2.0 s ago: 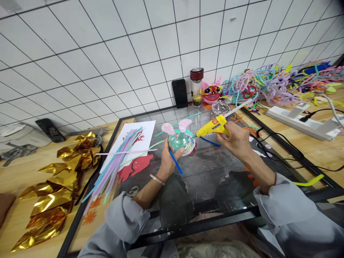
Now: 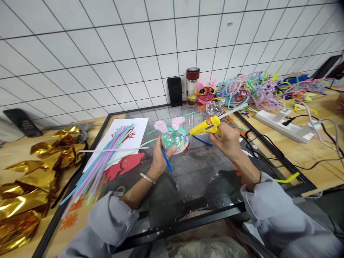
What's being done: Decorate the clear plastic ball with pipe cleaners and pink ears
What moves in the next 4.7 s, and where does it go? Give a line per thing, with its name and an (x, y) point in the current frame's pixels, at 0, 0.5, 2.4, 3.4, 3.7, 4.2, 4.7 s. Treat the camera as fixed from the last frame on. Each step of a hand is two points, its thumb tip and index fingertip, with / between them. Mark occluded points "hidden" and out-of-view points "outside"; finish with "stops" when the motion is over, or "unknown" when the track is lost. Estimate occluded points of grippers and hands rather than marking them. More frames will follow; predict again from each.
dark blue pipe cleaner: (167, 161) (165, 161) hidden (176, 164) (176, 164) (182, 165) (185, 165)
right hand: (213, 132)/(214, 133) (213, 132)/(213, 133) (214, 132)/(215, 134) (213, 132)/(213, 133) (214, 132)/(213, 132) (210, 129)/(212, 130) (207, 129)/(206, 125)

